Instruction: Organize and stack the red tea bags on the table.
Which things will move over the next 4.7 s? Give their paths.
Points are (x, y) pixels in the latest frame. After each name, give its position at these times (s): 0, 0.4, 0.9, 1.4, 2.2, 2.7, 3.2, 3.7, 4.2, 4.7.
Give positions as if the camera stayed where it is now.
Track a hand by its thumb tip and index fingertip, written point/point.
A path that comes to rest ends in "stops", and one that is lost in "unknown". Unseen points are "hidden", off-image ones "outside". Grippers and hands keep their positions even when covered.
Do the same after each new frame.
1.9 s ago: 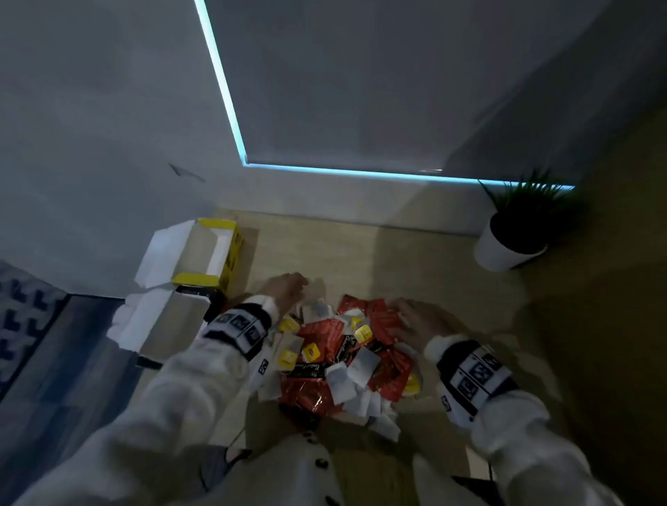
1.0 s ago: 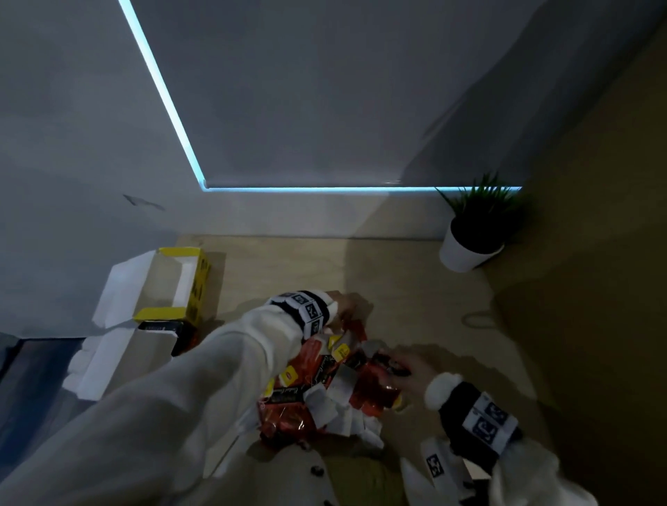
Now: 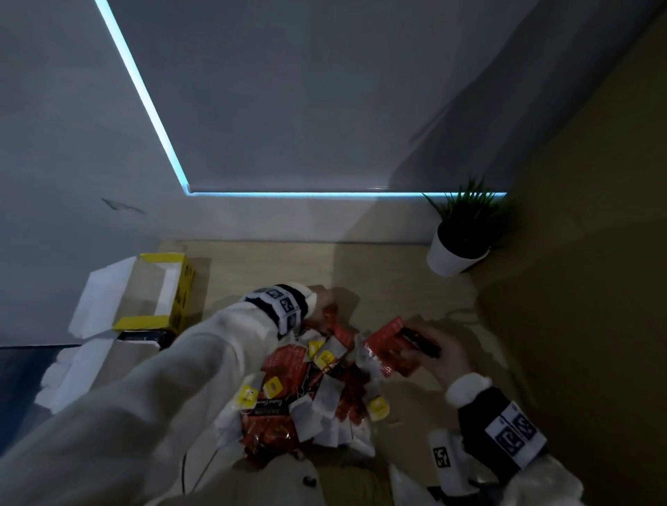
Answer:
bunch of red tea sachets: (331, 319) (257, 261) (238, 275) stops
bunch of red tea sachets: (396, 347) (342, 279) (257, 248) (264, 256) stops
white tea bag with yellow tag: hidden hidden hidden (246, 357) (248, 359) (229, 349) (340, 266) (361, 284) stops
white tea bag: hidden hidden hidden (278, 338) (273, 340) (301, 323) (392, 267) (378, 283) stops
white tea bag: hidden hidden hidden hidden hidden hidden (364, 345) (364, 345) (368, 353) (393, 344)
left hand: (329, 325)/(333, 314) (249, 261)/(255, 262) (229, 279)/(219, 270) (216, 328)/(210, 298) (246, 366)/(231, 337) (248, 356)/(228, 348) (344, 273)/(336, 261) (304, 291)/(308, 284) (342, 343)/(346, 324) (370, 339)/(372, 315)
right hand: (405, 355)/(408, 334) (346, 267)/(355, 257) (261, 248)/(264, 240) (318, 286)/(312, 295) (279, 345)/(278, 322) (307, 329)/(312, 321) (393, 268)/(394, 264) (389, 295)/(389, 285) (377, 357)/(368, 331) (395, 341)/(395, 341)

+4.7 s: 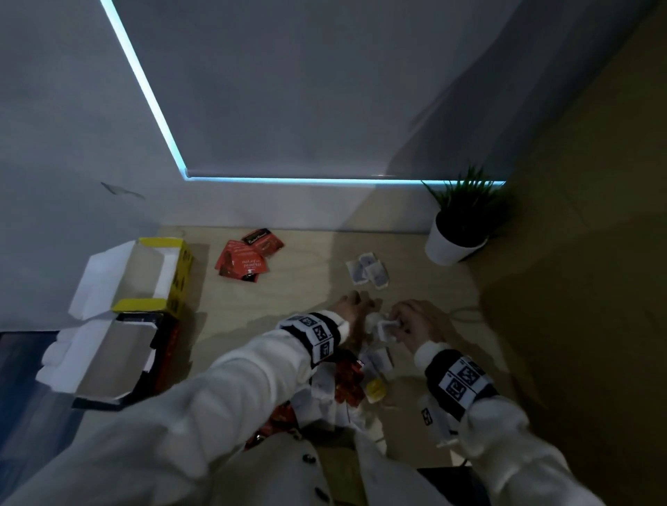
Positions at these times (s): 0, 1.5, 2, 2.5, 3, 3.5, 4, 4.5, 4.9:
white tea bag with yellow tag: (370, 321) (337, 270) (335, 271) (335, 271) (335, 271) hidden hidden hidden hidden
white tea bag: (388, 330) (368, 254) (355, 264) (355, 264) (355, 264) hidden hidden hidden hidden
bunch of red tea sachets: hidden (286, 360) (289, 356) (284, 360) (272, 297) (242, 256) (247, 261) stops
bunch of red tea sachets: hidden (349, 370) (349, 372) (333, 341) (350, 302) (261, 238) (274, 263) stops
white tea bag with yellow tag: hidden hidden hidden hidden (303, 334) (303, 334) (303, 334) (324, 329) (328, 326)
white tea bag with yellow tag: hidden hidden hidden (359, 353) (359, 353) (359, 353) (359, 353) (353, 353) (361, 390)
left hand: (365, 325)/(368, 302) (336, 257)/(317, 244) (277, 344)/(287, 328) (273, 350)/(277, 339) (258, 284)/(258, 272) (232, 252)/(235, 244) (242, 311)/(253, 298) (316, 330)/(323, 307) (318, 320)/(328, 309)
right hand: (390, 328)/(390, 327) (379, 256)/(379, 251) (342, 363)/(352, 360) (342, 352)/(341, 342) (363, 308)/(357, 292) (270, 239)/(270, 232) (279, 279)/(274, 263) (348, 370)/(340, 335) (355, 392)/(355, 372)

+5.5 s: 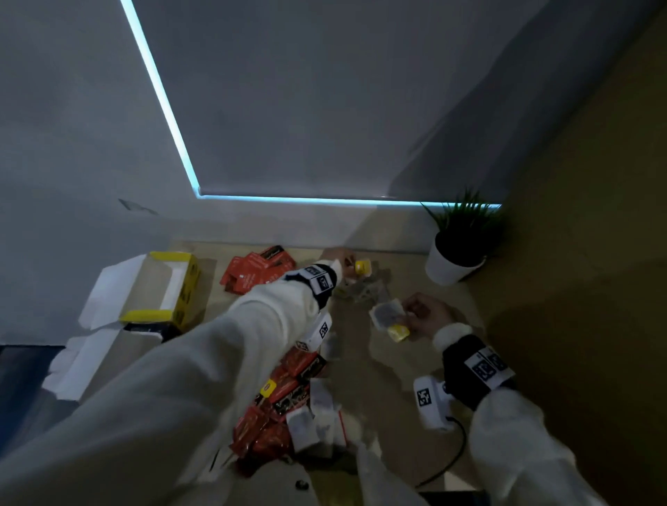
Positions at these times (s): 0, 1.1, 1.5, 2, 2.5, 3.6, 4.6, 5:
white tea bag with yellow tag: (390, 318) (368, 297) (368, 297) hidden hidden hidden hidden hidden
white tea bag with yellow tag: hidden (246, 375) (235, 369) (322, 279) (345, 295) stops
white tea bag: hidden (323, 387) (336, 369) (387, 273) hidden hidden hidden hidden
bunch of red tea sachets: hidden (304, 358) (304, 358) (304, 358) (304, 358) (280, 374) (252, 276) (269, 274)
left hand: (359, 272)/(358, 268) (259, 379)/(224, 355) (237, 352)/(233, 346) (322, 270)/(324, 268) (247, 301)/(250, 290) (250, 347)/(243, 334) (233, 361)/(229, 323) (218, 411)/(228, 357)
right hand: (400, 323)/(408, 316) (323, 395)/(309, 342) (341, 370)/(340, 360) (384, 279)/(389, 284) (368, 285)/(363, 279) (288, 403)/(274, 355) (253, 273)/(252, 258) (302, 391)/(251, 365)

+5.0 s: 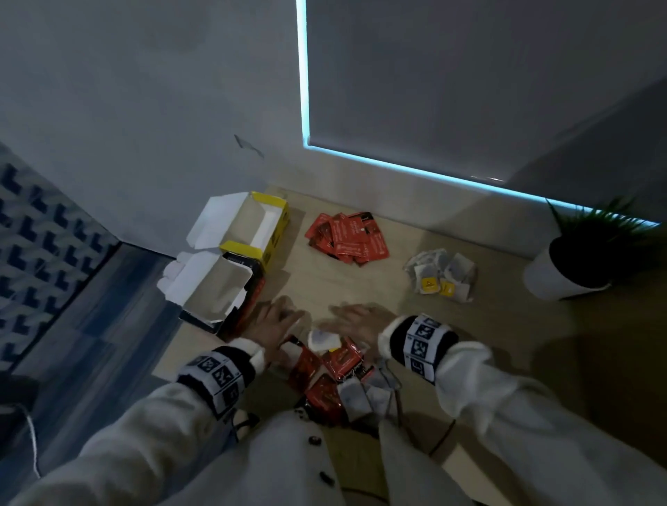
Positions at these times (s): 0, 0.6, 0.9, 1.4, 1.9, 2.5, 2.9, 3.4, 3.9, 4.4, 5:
white tea bag with yellow tag: (291, 352) (289, 345) (320, 327) (330, 330) (410, 268) hidden hidden hidden hidden hidden hidden
white tea bag with yellow tag: (377, 344) (378, 345) (391, 345) (419, 329) (457, 294) (437, 286) hidden hidden hidden hidden hidden
red tea sachet: hidden (309, 363) (309, 363) (309, 363) (309, 363) (309, 363) (323, 383) (321, 354) (301, 342) (316, 331) (314, 305)
bunch of red tea sachets: (343, 358) (343, 358) (343, 358) (343, 358) (343, 358) (343, 358) (347, 357) (363, 337) (351, 342) (351, 338) (349, 334)
red tea sachet: hidden hidden hidden hidden hidden hidden hidden (358, 377) (359, 382) (368, 384) (380, 387)
left hand: (284, 351)/(301, 306) (285, 343)/(286, 325) (319, 325)/(319, 312) (331, 327)/(329, 320) (412, 271)/(405, 264) (349, 294)/(356, 280) (340, 371)/(312, 355) (315, 356)/(320, 311) (315, 356)/(319, 315) (299, 336)/(309, 322) (310, 311)/(315, 294)
right hand: (364, 360)/(322, 320) (379, 353)/(377, 340) (400, 345)/(399, 338) (422, 333)/(423, 324) (464, 304)/(459, 294) (451, 272)/(446, 270) (365, 409)/(348, 359) (365, 398)/(360, 348) (351, 394)/(342, 319) (358, 358)/(351, 325) (366, 344)/(362, 334)

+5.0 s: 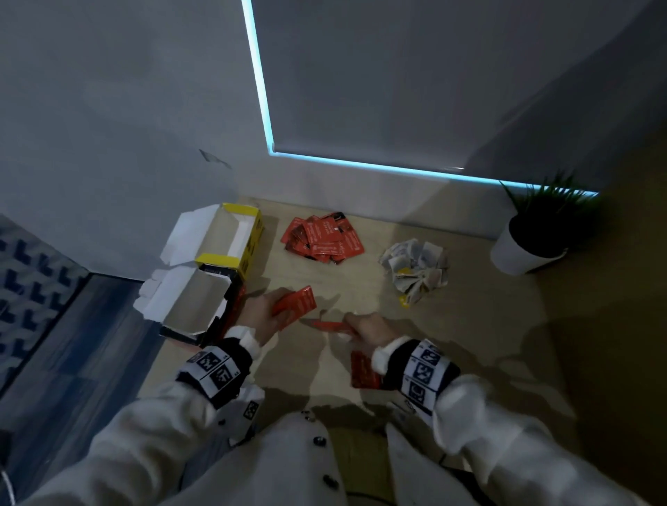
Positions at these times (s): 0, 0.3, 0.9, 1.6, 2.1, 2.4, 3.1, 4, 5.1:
red tea sachet: (295, 305) (309, 280) (322, 235) hidden hidden hidden hidden hidden hidden
bunch of red tea sachets: (331, 327) (363, 312) (356, 247) (302, 251) stops
white tea bag: hidden (348, 332) (348, 332) (366, 328) (375, 338) (376, 333) (340, 321) (387, 263) (398, 263)
white tea bag with yellow tag: hidden hidden hidden (391, 331) (400, 339) (417, 339) (412, 359) (411, 393) (445, 293)
left hand: (292, 311)/(296, 295) (308, 286)/(308, 276) (322, 262)/(326, 223) (372, 343)/(360, 300) (380, 341)/(385, 320) (372, 328)/(378, 314) (346, 321)/(350, 294) (384, 259)/(389, 254) (351, 360)/(387, 342)
right hand: (350, 336)/(346, 328) (374, 318)/(366, 304) (364, 259)/(370, 243) (382, 306)/(375, 280) (402, 351)/(400, 328) (419, 344)/(426, 337) (410, 373)/(404, 342) (415, 382)/(408, 376) (447, 241)/(453, 224)

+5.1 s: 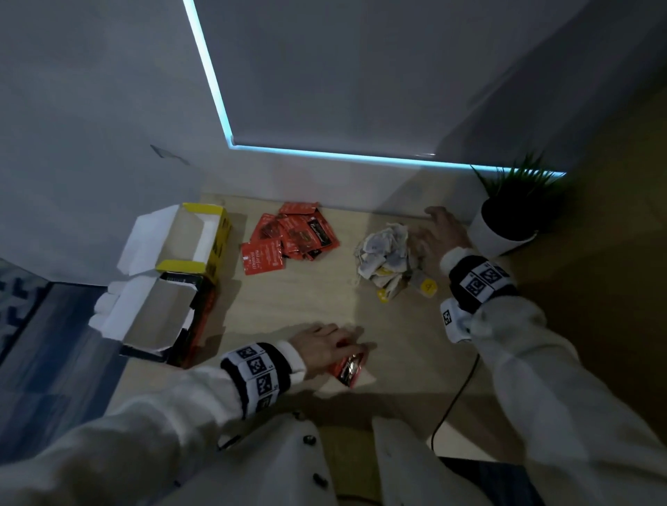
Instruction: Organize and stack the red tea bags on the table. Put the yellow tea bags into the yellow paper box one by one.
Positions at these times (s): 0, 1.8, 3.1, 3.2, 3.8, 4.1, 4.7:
red tea sachet: (348, 364) (253, 213) stops
pile of white tea bags with yellow tags: (385, 259) (332, 339) (330, 356) stops
white tea bag with yellow tag: hidden hidden (345, 289) (347, 284) (329, 309) (336, 314) (330, 305)
white tea bag with yellow tag: hidden hidden hidden hidden (356, 281) (342, 285) (351, 312)
left hand: (330, 360)/(366, 338) (317, 340)/(311, 289) (353, 283)/(347, 274) (351, 269)/(349, 269) (329, 267)/(344, 293) (339, 266)/(356, 283) (340, 272)/(357, 300)
right hand: (420, 231)/(427, 212) (363, 325)/(350, 311) (346, 300)/(345, 284) (346, 294)/(343, 280) (354, 272)/(355, 263) (336, 294)/(334, 271) (356, 281)/(342, 246)

